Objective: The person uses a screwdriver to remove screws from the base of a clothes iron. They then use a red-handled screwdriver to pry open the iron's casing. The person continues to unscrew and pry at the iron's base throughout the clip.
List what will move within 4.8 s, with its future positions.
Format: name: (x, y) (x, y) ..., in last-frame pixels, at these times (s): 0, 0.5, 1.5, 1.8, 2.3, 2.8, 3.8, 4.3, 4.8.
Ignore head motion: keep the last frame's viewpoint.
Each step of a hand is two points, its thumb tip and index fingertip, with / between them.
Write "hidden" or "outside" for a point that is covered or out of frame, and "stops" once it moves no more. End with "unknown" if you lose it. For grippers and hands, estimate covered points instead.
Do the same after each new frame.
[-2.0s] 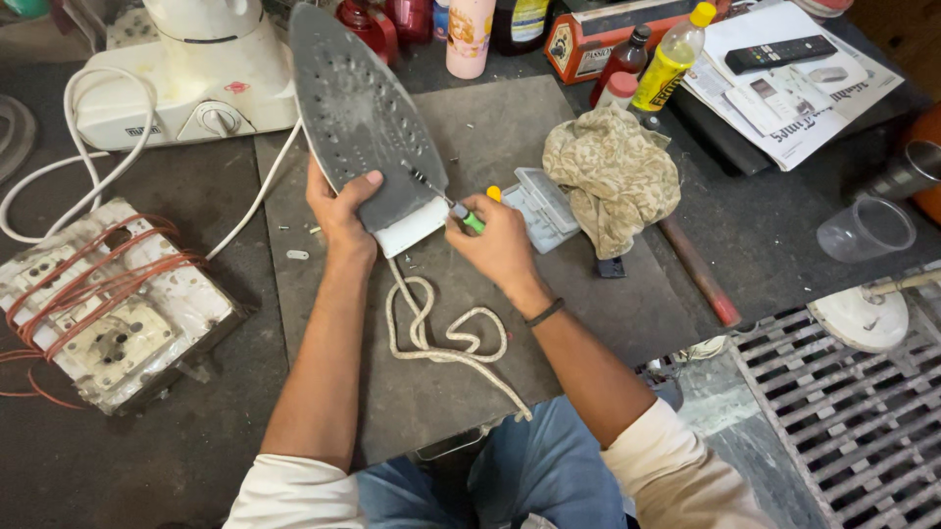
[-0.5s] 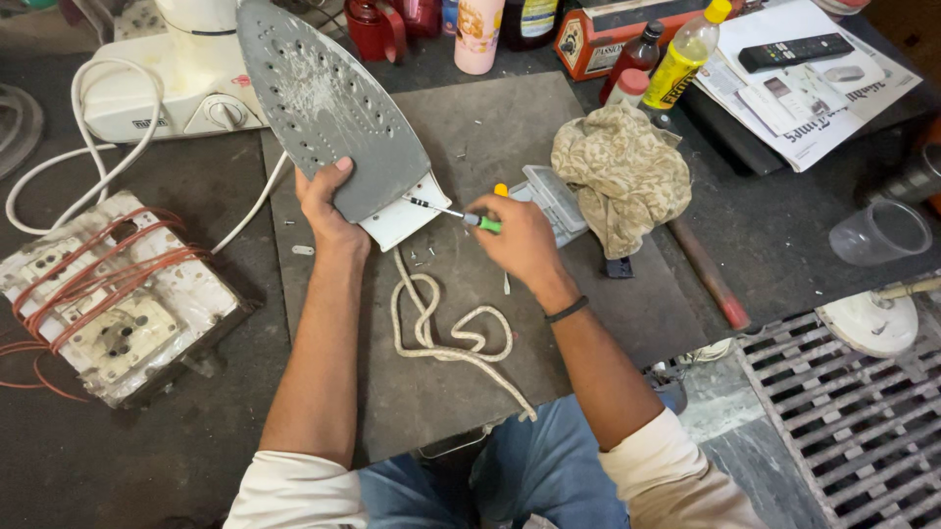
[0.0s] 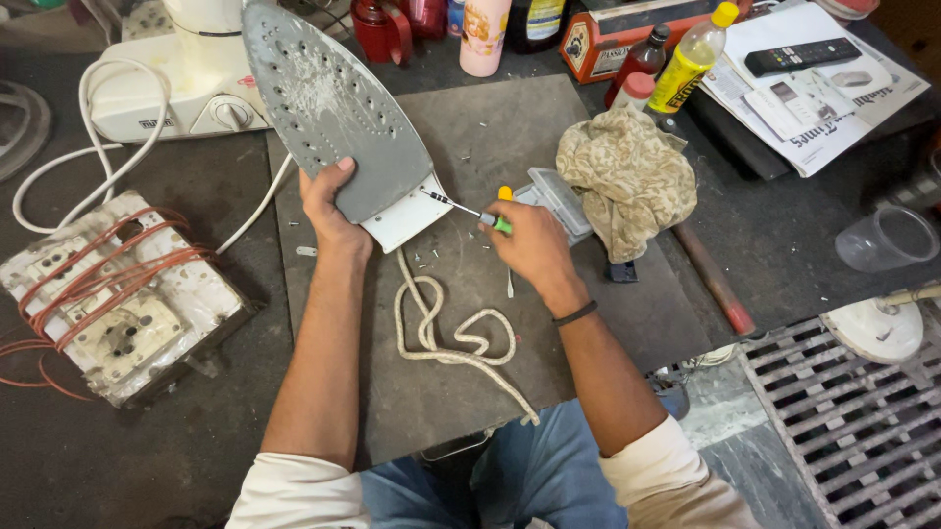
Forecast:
clothes iron with grey soleplate: (341, 123) (343, 123) (323, 128) (335, 128) (385, 134) (387, 134) (388, 133) (388, 133) (375, 132)
green-handled screwdriver: (473, 213) (469, 214) (475, 209) (457, 229) (446, 222) (453, 212) (462, 202) (466, 200) (495, 226)
left hand: (339, 168)/(333, 134) (343, 167)/(331, 131) (324, 165)/(319, 137) (335, 170)/(326, 138) (384, 183)/(366, 139) (385, 183)/(368, 139) (386, 183)/(368, 139) (386, 182)/(369, 135) (376, 178)/(360, 136)
right hand: (481, 227)/(488, 216) (468, 243)/(482, 229) (476, 222)/(484, 205) (462, 232)/(467, 212) (460, 233)/(461, 207) (456, 220)/(462, 204) (455, 217)/(469, 207) (455, 213)/(472, 207) (497, 246)/(508, 220)

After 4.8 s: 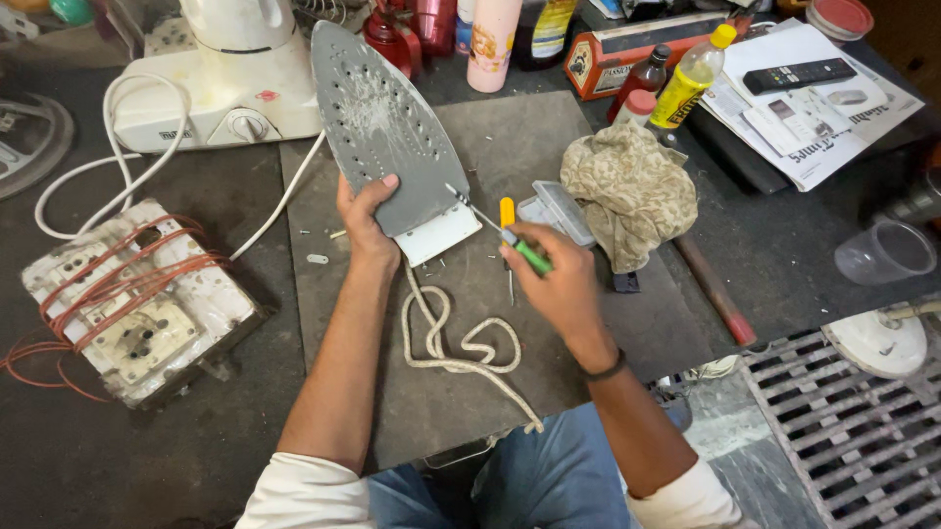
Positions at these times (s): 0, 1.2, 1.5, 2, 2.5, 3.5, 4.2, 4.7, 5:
clothes iron with grey soleplate: (387, 141) (388, 140) (392, 140) (394, 140) (407, 144) (410, 144) (405, 142) (423, 143) (433, 147)
green-handled screwdriver: (501, 232) (508, 251) (508, 252) (507, 252) (504, 252) (510, 251) stops
left hand: (387, 185)/(372, 145) (389, 183)/(374, 146) (390, 184)/(377, 144) (396, 186)/(376, 142) (408, 190)/(385, 139) (413, 190)/(389, 139) (411, 189)/(388, 140) (426, 195)/(390, 128) (437, 200)/(394, 127)
right hand: (503, 252)/(514, 227) (513, 269)/(520, 248) (513, 268)/(520, 247) (512, 267)/(521, 256) (503, 267)/(513, 251) (510, 260)/(527, 251) (507, 259)/(522, 249) (505, 263)/(512, 268) (510, 268)/(524, 271)

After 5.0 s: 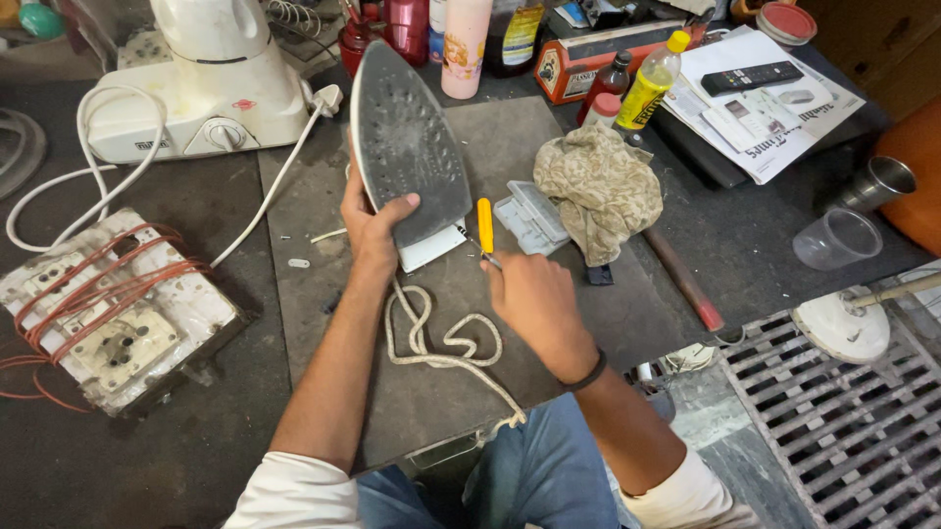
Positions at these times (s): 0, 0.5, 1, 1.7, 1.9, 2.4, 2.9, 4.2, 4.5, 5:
right hand: (486, 267)/(500, 270) (490, 277)/(480, 263) (490, 268)/(499, 256) (486, 268)/(500, 264) (474, 268)/(490, 262) (477, 265)/(498, 272) (474, 266)/(497, 284) (478, 271)/(504, 288) (467, 278)/(498, 279) (480, 270)/(496, 288)

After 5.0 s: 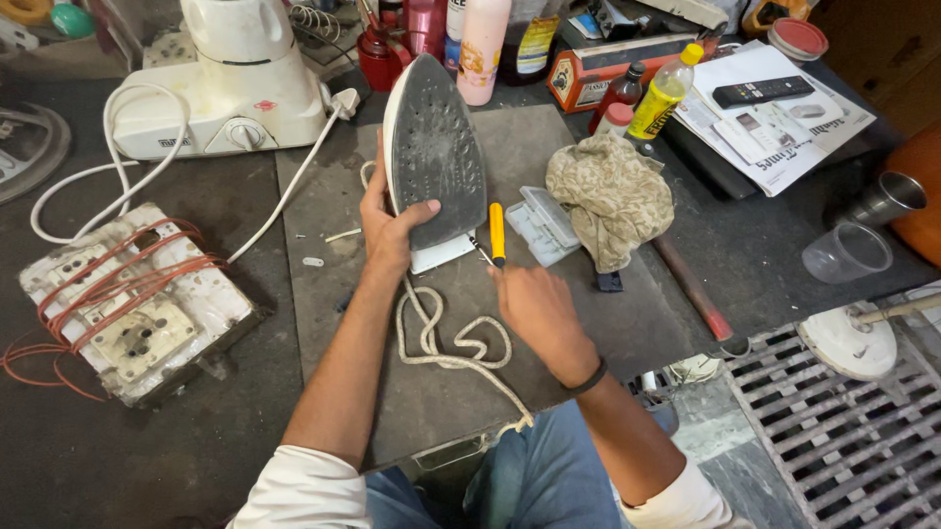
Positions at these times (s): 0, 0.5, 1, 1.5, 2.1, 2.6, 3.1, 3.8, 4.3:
clothes iron with grey soleplate: (434, 162) (431, 161) (401, 151) (379, 153) (376, 154) (276, 155) (255, 173) (287, 160) (317, 154)
green-handled screwdriver: (494, 266) (497, 266) (502, 254) (454, 217) (461, 235) (456, 266) (469, 218) (459, 143) (446, 142)
left hand: (432, 212)/(387, 130) (430, 213)/(382, 129) (402, 194)/(372, 142) (385, 194)/(356, 152) (382, 194)/(344, 145) (280, 193)/(295, 169) (260, 219)/(266, 185) (274, 201)/(287, 175) (308, 194)/(301, 163)
right hand: (493, 270)/(509, 289) (496, 274)/(506, 282) (484, 261)/(501, 254) (450, 217)/(459, 206) (445, 238)/(457, 226) (456, 275)/(457, 262) (458, 221)/(464, 214) (473, 148)/(473, 148) (462, 147)/(460, 146)

